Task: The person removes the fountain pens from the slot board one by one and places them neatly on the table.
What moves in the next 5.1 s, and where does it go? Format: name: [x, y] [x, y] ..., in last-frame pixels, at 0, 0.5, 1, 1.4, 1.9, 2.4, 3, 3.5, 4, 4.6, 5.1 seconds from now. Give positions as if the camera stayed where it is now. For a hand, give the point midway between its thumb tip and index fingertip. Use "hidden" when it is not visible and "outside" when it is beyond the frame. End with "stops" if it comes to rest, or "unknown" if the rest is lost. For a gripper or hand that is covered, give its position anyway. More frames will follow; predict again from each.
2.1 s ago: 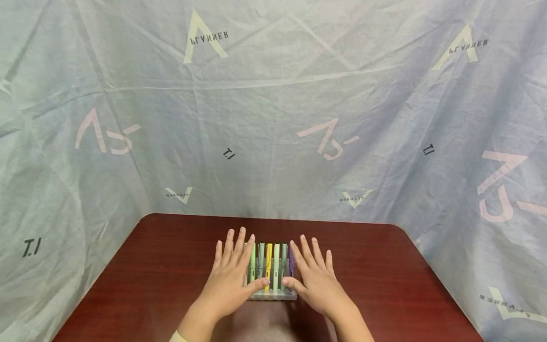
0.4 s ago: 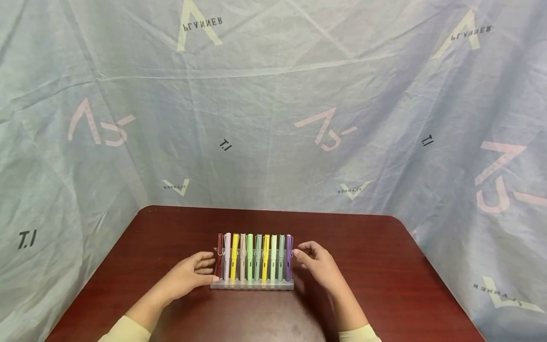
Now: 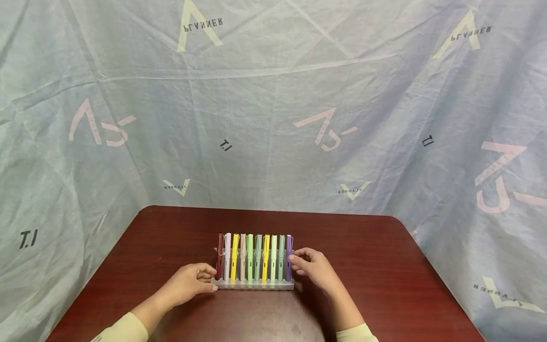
purple fountain pen: [289, 257] [289, 257] [291, 255] [300, 249] [306, 257] [300, 276] [298, 276] [298, 282] stops
sage green fountain pen: [281, 257] [281, 257] [281, 257] [281, 257] [281, 257] [281, 257] [281, 257] [281, 257] [281, 258] [283, 255] [293, 249]
right hand: [294, 257] [291, 262] [294, 259] [302, 251] [307, 256] [301, 274] [300, 272] [291, 260] [284, 263] [286, 257] [296, 252]

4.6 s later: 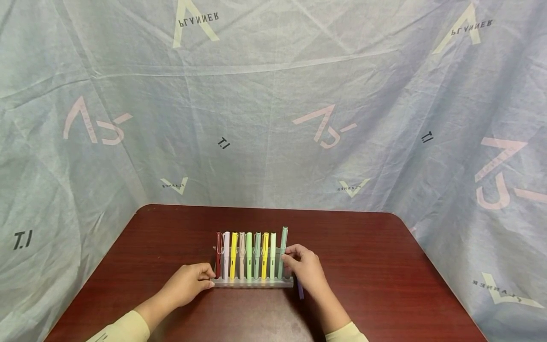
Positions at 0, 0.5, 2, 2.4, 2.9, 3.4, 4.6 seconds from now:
sage green fountain pen: [282, 253] [293, 247] [302, 275] [299, 276] stops
pale mint fountain pen: [273, 256] [273, 256] [273, 256] [273, 256] [273, 256] [273, 256] [306, 260]
right hand: [286, 255] [295, 250] [306, 276] [303, 277] [302, 267] [277, 261] [310, 262]

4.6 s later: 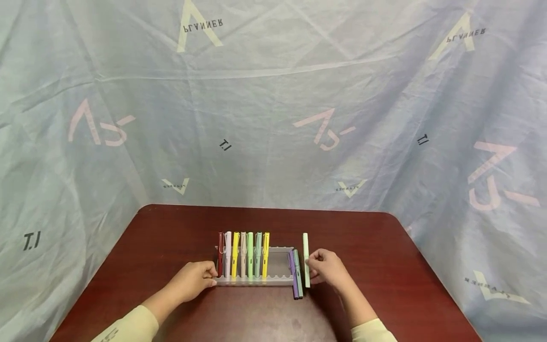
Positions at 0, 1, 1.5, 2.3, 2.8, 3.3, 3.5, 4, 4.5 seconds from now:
pale mint fountain pen: [307, 259] [306, 271] [306, 271] [317, 275] stops
yellow fountain pen: [266, 256] [266, 256] [266, 256] [266, 256] [266, 256] [266, 257] [266, 256] [285, 247] [310, 254]
right hand: [309, 261] [308, 275] [308, 274] [307, 260] [276, 259] [268, 261] [268, 259] [286, 249] [310, 253]

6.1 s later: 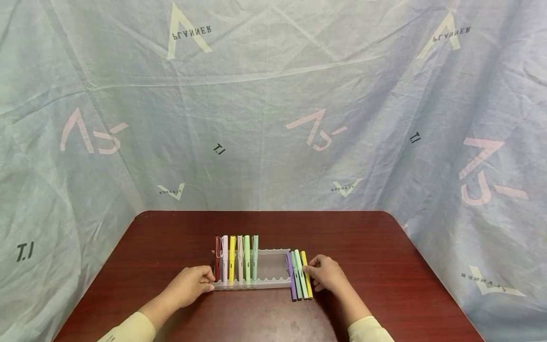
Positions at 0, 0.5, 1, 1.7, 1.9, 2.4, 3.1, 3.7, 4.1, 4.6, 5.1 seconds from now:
sage green fountain pen: [256, 258] [256, 258] [255, 260] [258, 256] [262, 252] [274, 259] [287, 259] [311, 258] [315, 272] stops
right hand: [309, 268] [284, 261] [258, 263] [260, 259] [264, 256] [276, 262] [289, 262] [311, 258] [317, 271] [317, 273] [316, 268]

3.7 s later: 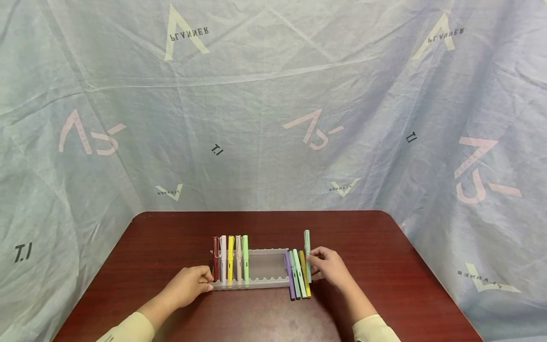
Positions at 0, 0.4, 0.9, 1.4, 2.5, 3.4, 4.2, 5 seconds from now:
sage green fountain pen: [309, 256] [313, 270] stops
light green fountain pen: [246, 259] [246, 259] [246, 259] [246, 259] [246, 259] [246, 259] [260, 261] [276, 262]
right hand: [309, 257] [315, 270] [315, 272] [315, 268] [251, 262] [249, 263] [262, 265] [280, 265]

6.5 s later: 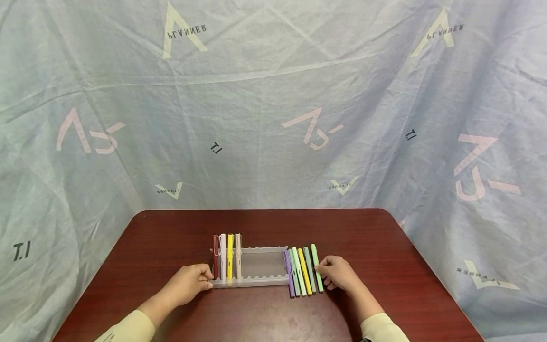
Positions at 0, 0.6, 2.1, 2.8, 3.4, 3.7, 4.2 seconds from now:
beige fountain pen: [238, 257] [238, 257] [238, 257] [238, 257] [238, 253] [239, 259] [250, 259]
right hand: [320, 270] [320, 270] [286, 258] [241, 263] [239, 260] [240, 265] [250, 266]

